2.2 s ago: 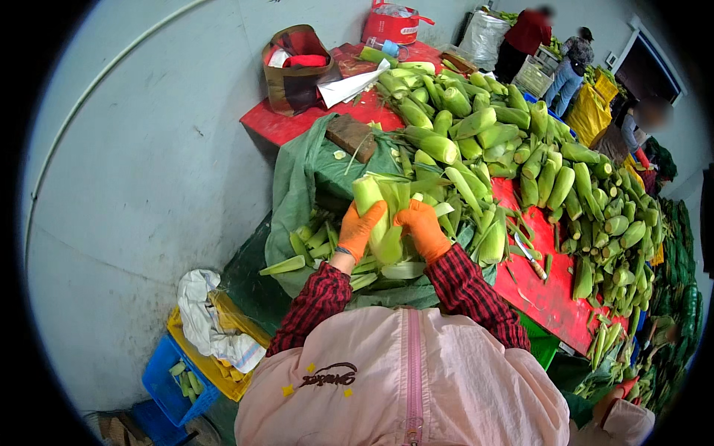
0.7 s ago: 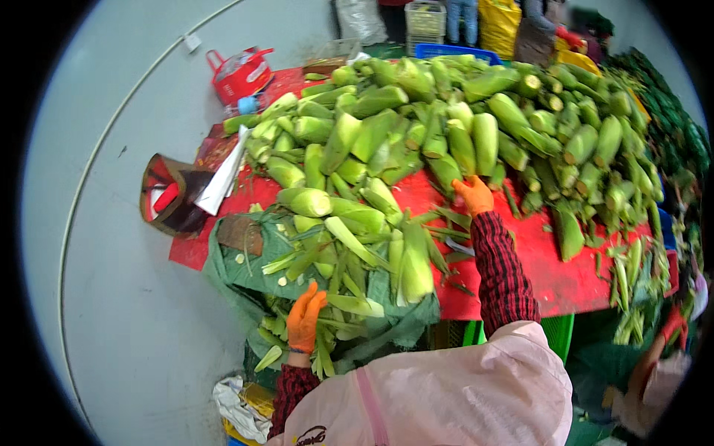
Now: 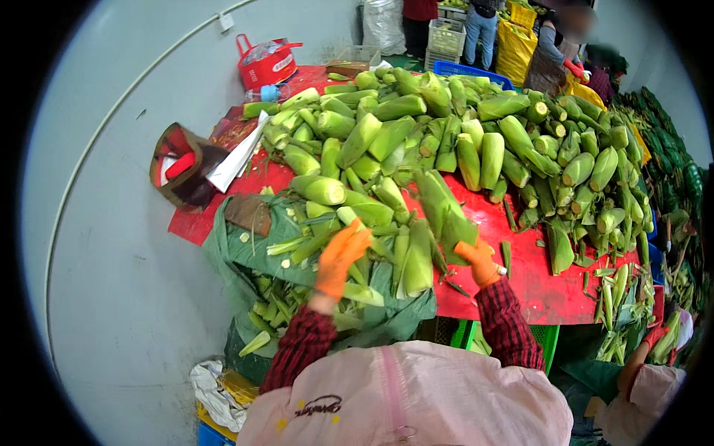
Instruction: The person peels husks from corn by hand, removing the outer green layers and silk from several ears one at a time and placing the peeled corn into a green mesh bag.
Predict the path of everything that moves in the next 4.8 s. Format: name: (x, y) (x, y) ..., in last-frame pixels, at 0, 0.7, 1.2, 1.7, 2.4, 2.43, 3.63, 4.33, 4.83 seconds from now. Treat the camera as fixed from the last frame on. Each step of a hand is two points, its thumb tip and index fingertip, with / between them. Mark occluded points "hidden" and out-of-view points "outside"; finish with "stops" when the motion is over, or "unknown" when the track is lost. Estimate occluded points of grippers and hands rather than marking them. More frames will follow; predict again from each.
large leafy ear of corn: (447, 217) (280, 292) (278, 300) (272, 290) (261, 309) (260, 312) (268, 292) (271, 320) (262, 309)
left hand: (352, 239)/(356, 224) (303, 299)/(276, 259) (300, 306)/(272, 268) (244, 275)/(270, 252) (246, 289)/(255, 265) (248, 291)/(257, 268) (249, 280)/(258, 269) (255, 298)/(268, 268) (257, 299)/(262, 272)
right hand: (457, 246)/(453, 235) (293, 290)/(306, 296) (301, 293)/(306, 305) (352, 285)/(346, 288) (268, 289)/(275, 286) (269, 291)/(276, 289) (334, 261)/(328, 267) (282, 299)/(288, 299) (308, 273)/(312, 276)

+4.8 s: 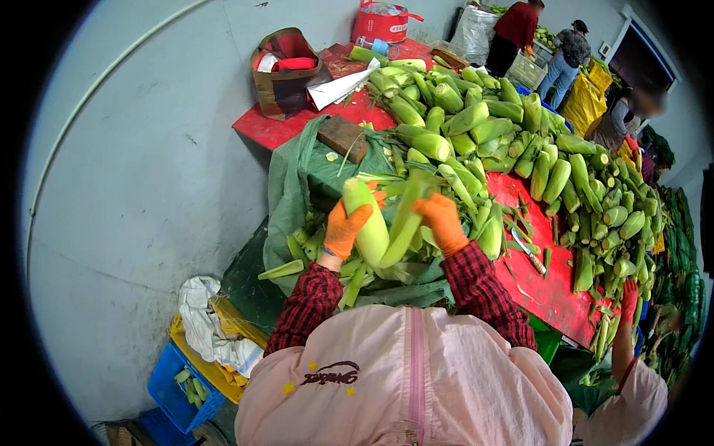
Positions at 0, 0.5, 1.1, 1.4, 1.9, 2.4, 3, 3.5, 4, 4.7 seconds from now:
large leafy ear of corn: (366, 221) (370, 201) (520, 341) hidden hidden hidden hidden hidden hidden hidden
light green ear of corn: (557, 181) (557, 181) (557, 181) (557, 181) (560, 180) (508, 186) (422, 205) (405, 215) (333, 197) (377, 217)
left hand: (370, 208)/(372, 187) (384, 214)/(366, 173) (409, 202)/(417, 200) (409, 194)/(412, 193) (371, 236)/(367, 230) (486, 219)/(505, 174) (427, 224)/(409, 174) (400, 207)/(404, 184) (305, 179)/(330, 174) (365, 195)/(367, 189)
right hand: (418, 203)/(419, 208) (376, 209)/(387, 177) (545, 333)/(545, 333) (559, 276)/(558, 274) (542, 192)/(550, 200) (507, 194)/(493, 199) (440, 201)/(437, 218) (428, 201)/(417, 210) (488, 192)/(477, 209) (397, 210)/(397, 214)

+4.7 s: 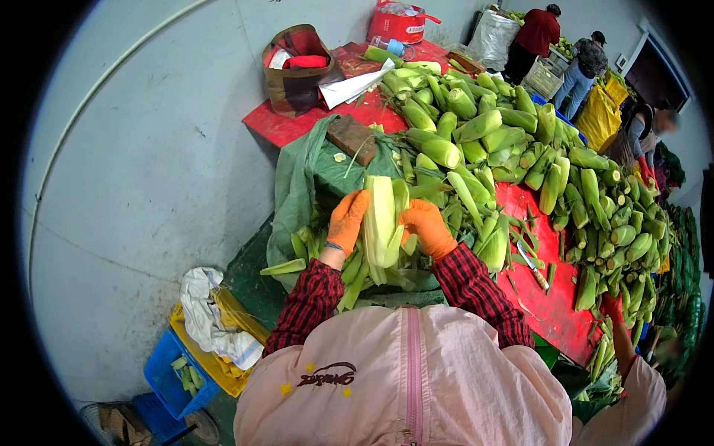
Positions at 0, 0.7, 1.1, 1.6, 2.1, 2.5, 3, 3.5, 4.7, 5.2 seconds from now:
light green ear of corn: (378, 223) (337, 227) (351, 218) (535, 301) hidden hidden hidden hidden hidden hidden
yellow-green ear of corn: (550, 188) (550, 188) (550, 188) (550, 188) (550, 188) (548, 182) (485, 199) (432, 220) (417, 229) (387, 214)
left hand: (368, 200)/(371, 193) (318, 212)/(338, 198) (347, 208)/(347, 195) (414, 212)/(419, 211) (396, 203)/(396, 202) (359, 242)/(357, 239) (494, 218)/(490, 172) (444, 238)/(434, 187) (413, 214)/(415, 189) (346, 178)/(377, 170)
right hand: (400, 217)/(400, 220) (403, 208)/(402, 210) (355, 209)/(365, 189) (529, 298)/(537, 284) (554, 222)/(556, 222) (536, 190)/(547, 191) (475, 224)/(491, 189) (449, 219)/(448, 230) (428, 216)/(427, 228) (476, 216)/(471, 207)

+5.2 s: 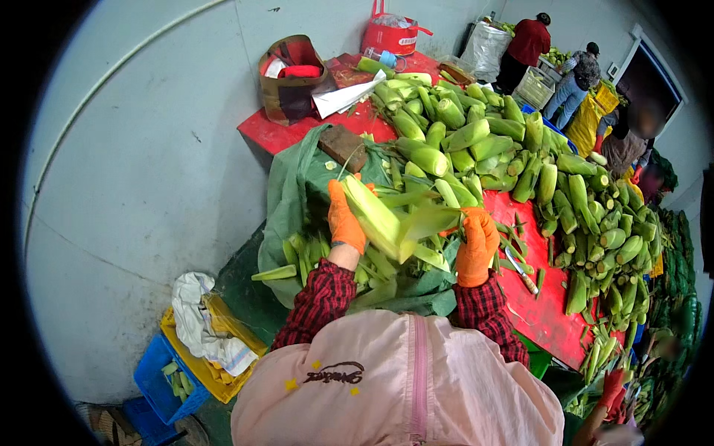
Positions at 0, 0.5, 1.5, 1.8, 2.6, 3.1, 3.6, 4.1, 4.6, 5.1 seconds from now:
yellow-green ear of corn: (374, 217) (380, 230) (379, 227) (310, 203) (362, 228) (370, 221) (321, 202) (357, 222) (366, 234) (345, 237)
left hand: (334, 183)/(365, 176) (350, 191)/(361, 186) (351, 189)/(369, 178) (272, 182)/(292, 180) (364, 193)/(375, 183) (375, 200)/(370, 188) (291, 180)/(318, 176) (350, 198)/(370, 188) (359, 206)/(384, 207) (336, 212)/(349, 205)
right hand: (460, 219)/(456, 210) (379, 204)/(377, 190) (382, 207)/(372, 200) (416, 227)/(409, 231) (377, 212)/(374, 212) (385, 219)/(381, 217) (412, 212)/(413, 206) (372, 215)/(376, 215) (381, 221)/(383, 221) (402, 211)/(404, 216)

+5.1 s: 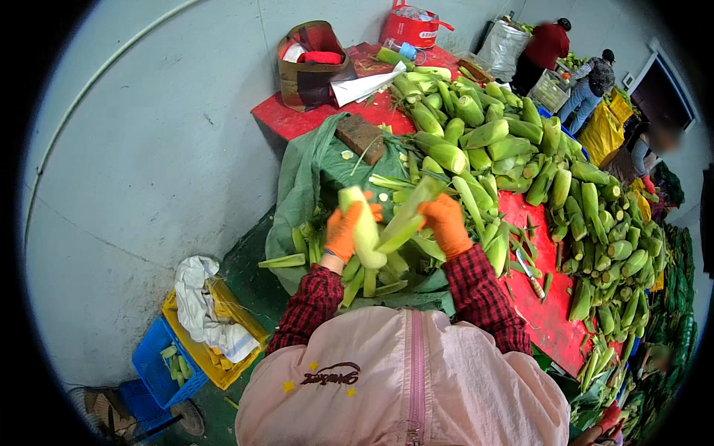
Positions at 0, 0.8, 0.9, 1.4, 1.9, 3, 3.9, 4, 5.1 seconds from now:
yellow-green ear of corn: (363, 227) (514, 354) (509, 362) hidden hidden hidden hidden hidden hidden
slender green ear of corn: (541, 183) (541, 183) (541, 183) (541, 183) (528, 185) (433, 227) (381, 210) (383, 212) (402, 234)
left hand: (355, 202)/(368, 195) (459, 239)/(463, 220) (455, 231)/(459, 216) (392, 237)/(389, 225) (479, 212)/(476, 172) (437, 206)/(438, 184) (376, 173)/(382, 167) (380, 176)/(386, 168) (404, 203)/(414, 196)
right hand: (423, 206)/(424, 211) (525, 337)/(533, 330) (540, 324)/(542, 321) (526, 197)/(543, 201) (509, 209)/(524, 186) (456, 207)/(447, 219) (396, 204)/(407, 195) (394, 205)/(405, 196) (420, 217)/(419, 223)

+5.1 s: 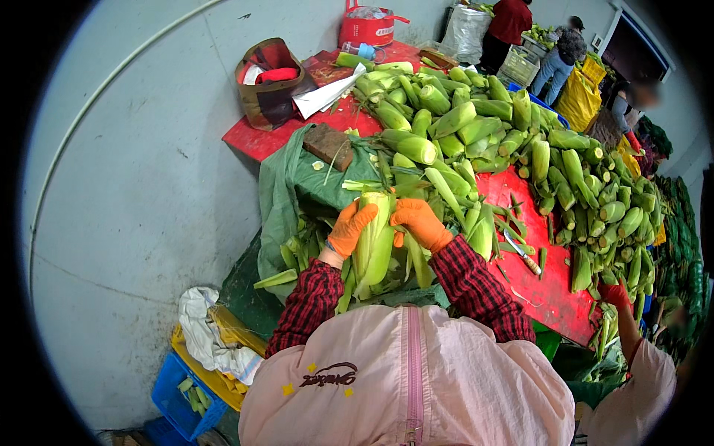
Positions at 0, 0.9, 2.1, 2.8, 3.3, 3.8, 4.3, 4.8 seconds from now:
slender green ear of corn: (375, 237) (380, 227) (373, 194) (478, 254) hidden hidden hidden hidden
dark green ear of corn: hidden hidden hidden hidden hidden (563, 243) (536, 231) (427, 217)
left hand: (372, 206)/(383, 197) (375, 206)/(369, 189) (342, 186)/(356, 177) (430, 231)/(435, 199) (386, 202)/(389, 195) (366, 236)/(365, 229) (489, 234)/(496, 200) (437, 239)/(430, 191)
right hand: (392, 217)/(392, 223) (390, 224)/(391, 231) (375, 228)/(394, 198) (481, 259)/(493, 229) (555, 273)/(554, 271) (554, 240)/(553, 250) (539, 240)/(554, 225) (443, 220)/(441, 230)

